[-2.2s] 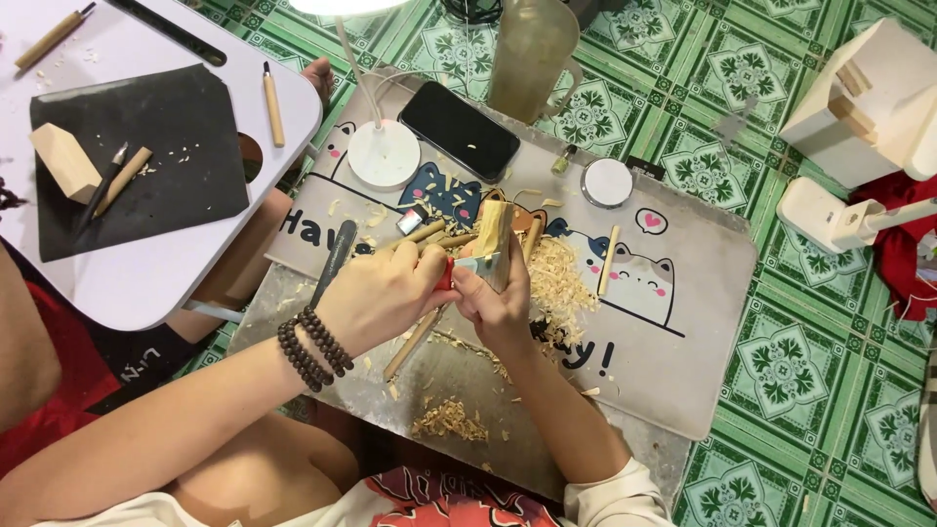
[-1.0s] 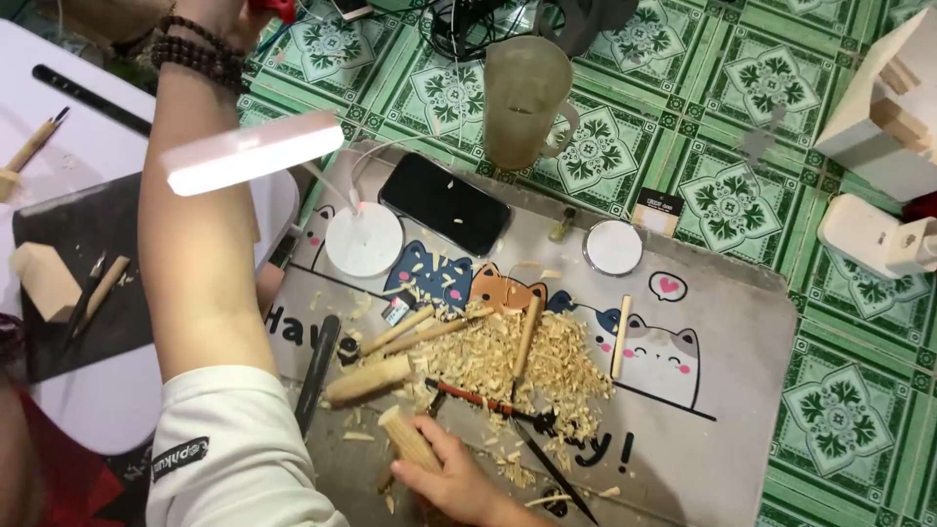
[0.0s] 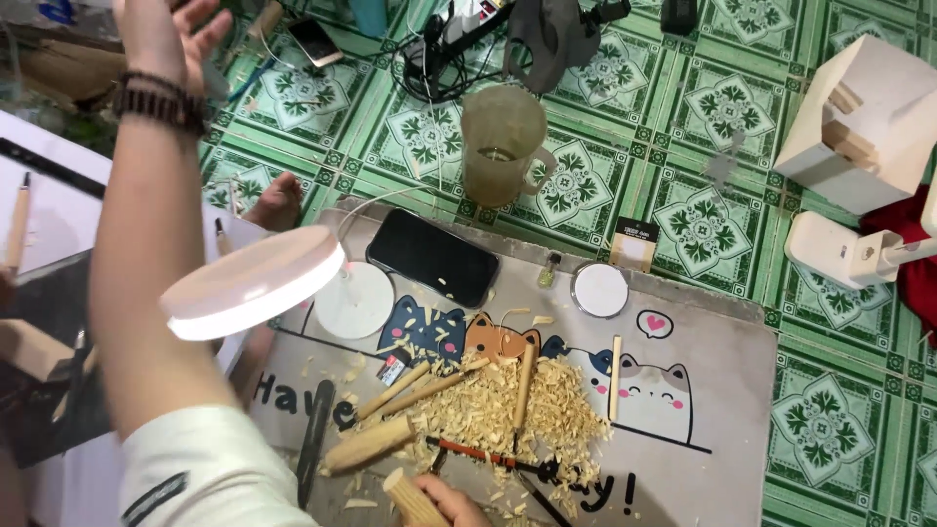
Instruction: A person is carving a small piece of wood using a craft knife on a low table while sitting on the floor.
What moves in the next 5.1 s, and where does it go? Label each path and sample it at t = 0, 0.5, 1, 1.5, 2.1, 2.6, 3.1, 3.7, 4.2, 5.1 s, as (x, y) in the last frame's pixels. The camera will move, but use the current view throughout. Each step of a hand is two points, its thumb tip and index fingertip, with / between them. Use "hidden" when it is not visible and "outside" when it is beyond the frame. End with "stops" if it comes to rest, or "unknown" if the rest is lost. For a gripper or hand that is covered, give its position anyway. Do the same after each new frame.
wooden block being carved: (414, 502) (427, 477) (488, 450) (510, 476) (492, 476) (469, 461) (454, 505) (471, 473) (479, 488) (462, 494)
black sanding file: (313, 439) (313, 439) (313, 439) (313, 439) (304, 446) outside (466, 518) (467, 515) outside outside
pale rounded wood piece: (369, 444) (369, 444) (374, 464) (377, 437) (371, 444) stops
left hand: outside (107, 367)/(134, 368) (350, 481)/(350, 463) (407, 474)/(389, 461) (314, 458)/(293, 446) outside (434, 516)/(423, 526) (439, 507)/(427, 524) outside outside
right hand: (402, 524)/(400, 480) (411, 493)/(403, 459) (486, 469)/(483, 416) (500, 494)/(510, 441) (472, 491)/(479, 456) (459, 488)/(461, 460) (444, 523)/(449, 515) (453, 496)/(458, 475) (457, 506)/(459, 483) (448, 524)/(452, 506)

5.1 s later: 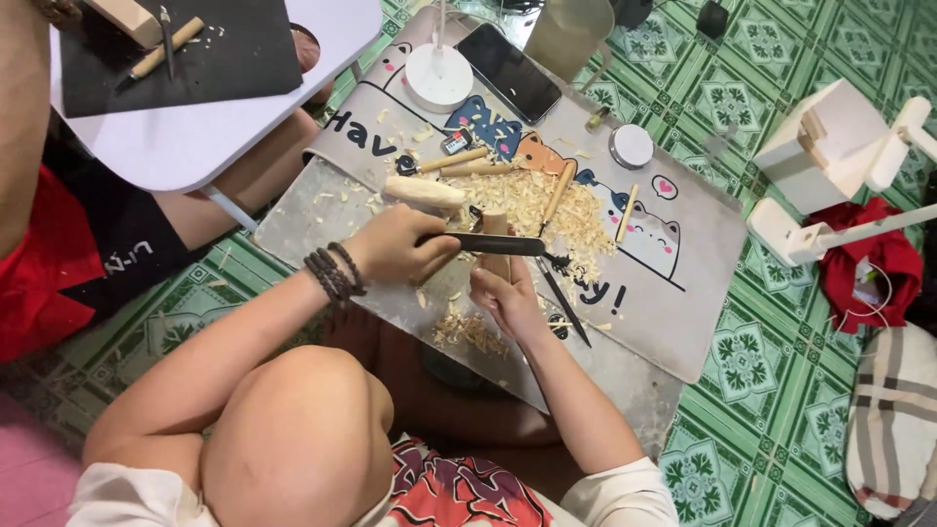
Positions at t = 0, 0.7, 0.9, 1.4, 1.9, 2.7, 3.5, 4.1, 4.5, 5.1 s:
wooden block being carved: (495, 246) (508, 244) (509, 245) (509, 247) (511, 241) (509, 249) (490, 249) (527, 240) (500, 246) (495, 244)
black sanding file: (488, 243) (500, 238) (513, 253) (526, 272) (501, 250) (517, 262) (510, 250) stops
left hand: (465, 245)/(444, 254) (478, 249)/(455, 262) (486, 260)/(457, 274) (494, 268)/(469, 284) (478, 253)/(450, 267) (487, 261)/(456, 275) (477, 251)/(450, 262) stops
right hand: (474, 272)/(483, 255) (484, 262)/(513, 225) (485, 266)/(508, 235) (487, 270)/(511, 237) (481, 263)/(518, 231) (488, 267)/(519, 244) (473, 267)/(497, 235) (495, 261)/(528, 248) (479, 265)/(515, 248) (473, 267)/(509, 238)

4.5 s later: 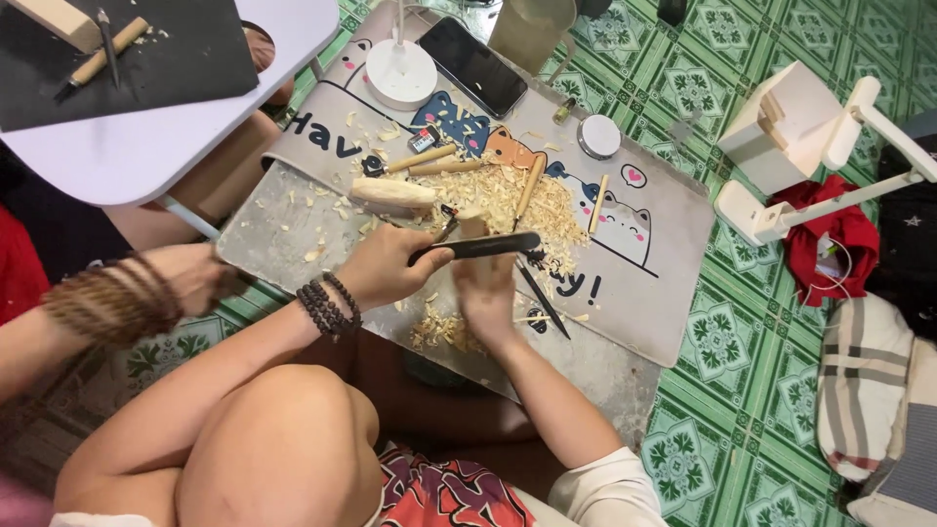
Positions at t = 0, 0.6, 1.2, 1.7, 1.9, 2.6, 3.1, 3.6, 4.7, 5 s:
wooden block being carved: (476, 246) (470, 245) (474, 245) (472, 246) (493, 240) (480, 236) (494, 232) (462, 247) (468, 246) (455, 251)
black sanding file: (480, 247) (483, 252) (484, 252) (484, 249) (472, 243) (467, 241) (455, 239) (474, 254) (467, 261) (467, 259)
left hand: (452, 251)/(422, 272) (451, 253)/(422, 270) (451, 250)/(422, 268) (454, 253)/(429, 266) (447, 248)/(424, 263) (441, 244)/(412, 264) (431, 241)/(405, 268) (448, 256)/(415, 278) (442, 261)/(415, 286) (438, 257)/(408, 283)
right hand: (456, 267)/(490, 247) (449, 269)/(483, 238) (460, 265)/(488, 237) (457, 268)/(476, 244) (464, 261)/(488, 236) (484, 251)/(477, 226) (469, 260)/(489, 224) (452, 279)/(468, 233) (447, 275)/(473, 238) (443, 279)/(464, 237)

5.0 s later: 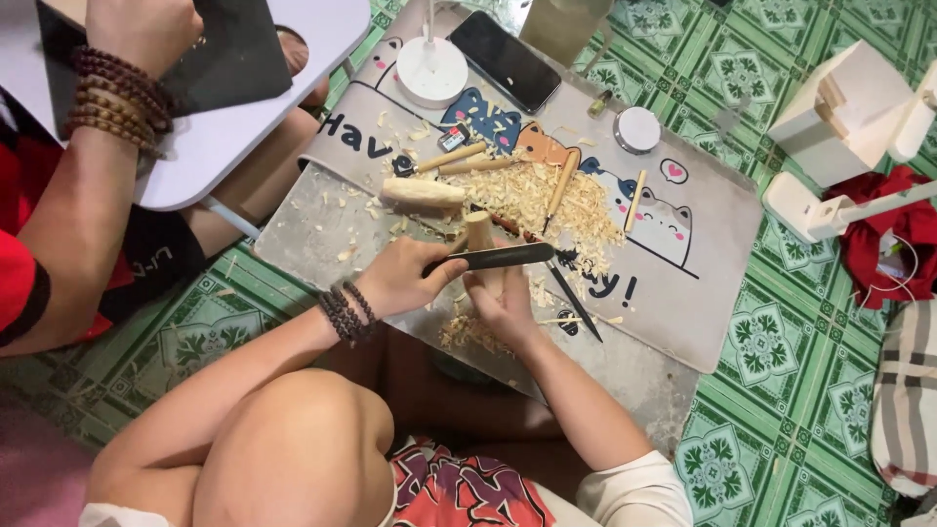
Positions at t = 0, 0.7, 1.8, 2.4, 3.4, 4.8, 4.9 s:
wooden block being carved: (483, 249) (495, 246) (519, 247) (497, 249) (511, 239) (476, 249) (523, 239)
black sanding file: (495, 258) (484, 243) (513, 256) (516, 255) (491, 240) (515, 255) (499, 240)
right hand: (470, 277)/(492, 235) (482, 277)/(497, 241) (483, 265)/(507, 229) (479, 270)/(497, 237) (483, 259)/(495, 241) (474, 266)/(480, 228) (493, 261)/(514, 221)

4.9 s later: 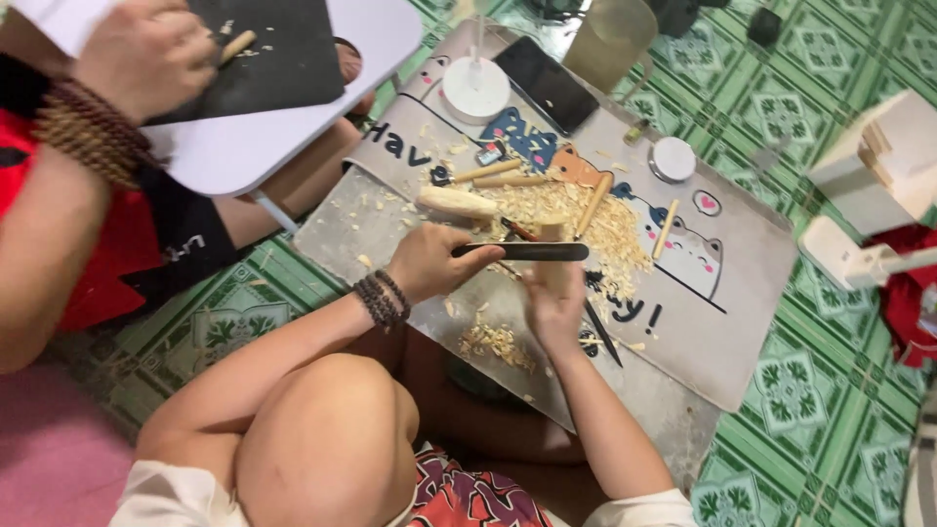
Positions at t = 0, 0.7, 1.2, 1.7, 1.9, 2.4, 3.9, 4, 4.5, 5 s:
wooden block being carved: (550, 253) (520, 261) (531, 258) (565, 256) (521, 260) (559, 253) (548, 243) (524, 253) (561, 252) (526, 257)
black sanding file: (527, 252) (530, 258) (524, 248) (527, 267) (528, 269) (532, 257) (518, 251) (523, 258) (528, 256) (533, 273)
right hand: (518, 273)/(543, 235) (510, 281)/(526, 248) (505, 280)/(532, 246) (530, 279)/(558, 243) (499, 277)/(518, 246) (524, 266)/(552, 241) (516, 274)/(531, 252) (506, 273)/(523, 254) (529, 273)/(572, 241) (501, 273)/(536, 242)

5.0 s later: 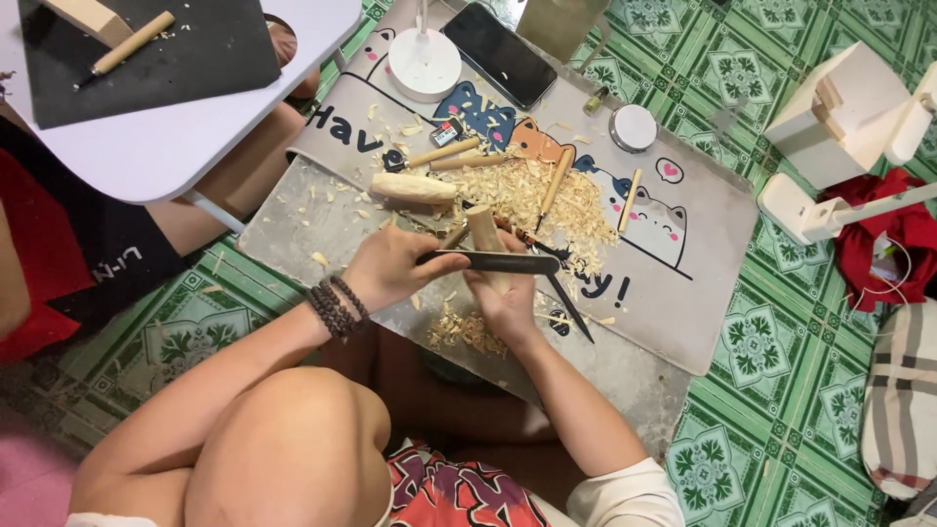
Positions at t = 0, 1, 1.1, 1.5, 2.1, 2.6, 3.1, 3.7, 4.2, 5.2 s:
wooden block being carved: (489, 246) (510, 235) (523, 234) (491, 245) (502, 245) (486, 253) (525, 230) (486, 243) (494, 244) (531, 231)
black sanding file: (498, 262) (481, 247) (484, 242) (502, 257) (494, 258) (502, 251) (482, 238) (503, 257) (490, 250) (456, 208)
left hand: (466, 252)/(424, 276) (458, 245)/(419, 263) (461, 245)/(422, 261) (469, 252)/(430, 263) (465, 255)/(422, 279) (472, 246)/(434, 272) (454, 241)/(419, 263) (469, 248)/(422, 269) (461, 245)/(419, 263) (427, 208)/(399, 231)
right hand: (465, 265)/(498, 229) (482, 263)/(510, 219) (484, 260)/(517, 219) (483, 263)/(497, 227) (480, 265)/(501, 229) (475, 272)/(489, 235) (488, 242)/(501, 220) (462, 269)/(489, 241) (476, 273)/(489, 251) (527, 267)/(504, 236)

